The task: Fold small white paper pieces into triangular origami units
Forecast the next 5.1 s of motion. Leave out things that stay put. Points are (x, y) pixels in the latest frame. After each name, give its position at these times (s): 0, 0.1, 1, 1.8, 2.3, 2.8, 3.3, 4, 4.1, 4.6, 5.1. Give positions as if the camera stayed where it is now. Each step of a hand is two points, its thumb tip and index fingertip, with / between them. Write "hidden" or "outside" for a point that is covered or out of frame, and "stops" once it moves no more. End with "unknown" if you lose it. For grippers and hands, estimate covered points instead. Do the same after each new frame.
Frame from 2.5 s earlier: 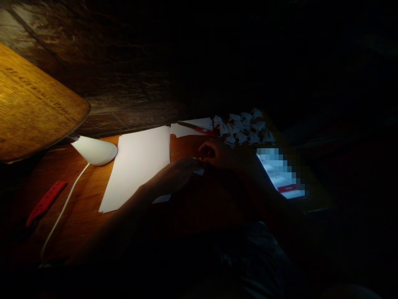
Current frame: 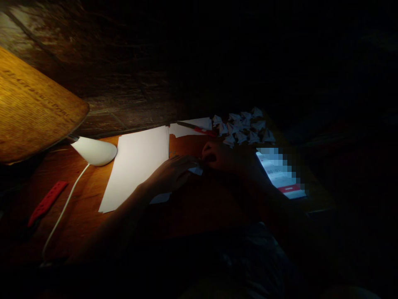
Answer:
small folded white paper: (197, 169) (197, 169) (196, 167) (194, 166) (193, 164) (191, 161) (192, 165) (195, 164) (195, 164) (199, 165) (200, 162)
left hand: (188, 173)/(200, 168) (188, 173)/(200, 168) (187, 172)/(200, 166) (190, 168)/(191, 162) (189, 166)/(187, 158) (189, 165)/(185, 159) (191, 166)/(187, 156) (188, 160)/(188, 157) (190, 165)/(194, 164) (195, 177)/(206, 171) (190, 170)/(196, 169)
right hand: (203, 164)/(201, 164) (203, 164)/(201, 164) (203, 164)/(199, 161) (202, 166)/(197, 156) (199, 167)/(195, 155) (199, 148)/(197, 159) (195, 163)/(193, 160) (198, 159)/(198, 158) (198, 159)/(202, 159) (202, 159)/(197, 151) (204, 156)/(204, 156)

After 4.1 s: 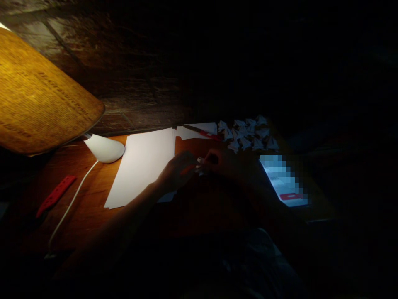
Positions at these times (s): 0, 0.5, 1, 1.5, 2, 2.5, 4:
left hand: (195, 167)/(199, 167) (200, 179)/(210, 174) (194, 172)/(201, 171) (195, 172)/(206, 167) (198, 176)/(206, 168) stops
right hand: (202, 162)/(206, 161) (206, 162)/(202, 154) (208, 159)/(209, 159) (210, 159)/(211, 159) (208, 161)/(206, 160) (208, 160)/(209, 160) (217, 162)/(209, 164)

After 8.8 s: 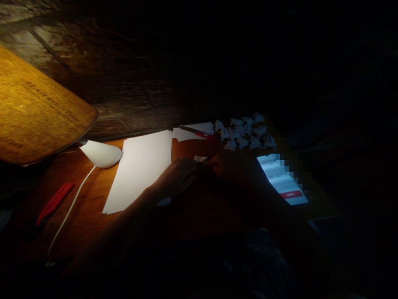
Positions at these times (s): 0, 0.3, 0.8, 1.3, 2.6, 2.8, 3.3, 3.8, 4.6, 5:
right hand: (214, 165)/(206, 166) (210, 160)/(205, 161) (205, 158)/(202, 158) (207, 159)/(204, 161) (206, 160)/(205, 161) (204, 160)/(204, 160) (204, 158)/(203, 160) (203, 159)/(204, 161) (205, 160)/(207, 158) (204, 158)/(204, 156)

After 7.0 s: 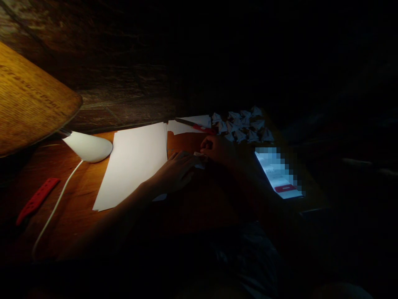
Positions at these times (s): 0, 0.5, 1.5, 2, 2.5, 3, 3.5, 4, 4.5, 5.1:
right hand: (202, 151)/(202, 149) (204, 153)/(201, 148) (207, 155)/(200, 149) (204, 161)/(199, 150) stops

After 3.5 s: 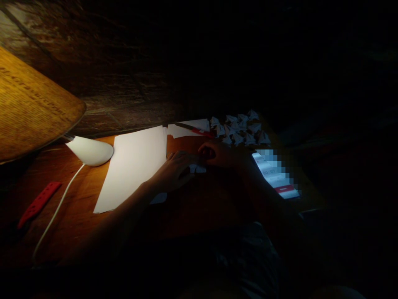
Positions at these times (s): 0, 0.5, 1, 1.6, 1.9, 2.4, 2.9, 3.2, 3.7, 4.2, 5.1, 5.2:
small folded white paper: (198, 166) (198, 167) (199, 168) (200, 168) (200, 168) (201, 167) (197, 166) (196, 159) (192, 154) (190, 156) (191, 164) (191, 164)
left hand: (192, 174)/(202, 160) (191, 174)/(204, 162) (193, 175)/(203, 166) (194, 170)/(200, 170) (195, 169)/(199, 170) (196, 169)/(197, 171) (194, 170)/(195, 158) (191, 164)/(189, 150) (187, 156)/(184, 153) (180, 156)/(179, 155) (186, 160)/(185, 154) (187, 161)/(185, 152)
right hand: (202, 163)/(199, 154) (202, 163)/(199, 154) (203, 163)/(198, 155) (202, 163)/(198, 155) (202, 163)/(198, 155) (201, 163)/(198, 154) (202, 164)/(200, 158) (202, 159)/(202, 154) (198, 157)/(197, 152) (197, 142)/(196, 155) (193, 160)/(193, 154) (195, 159)/(193, 153)

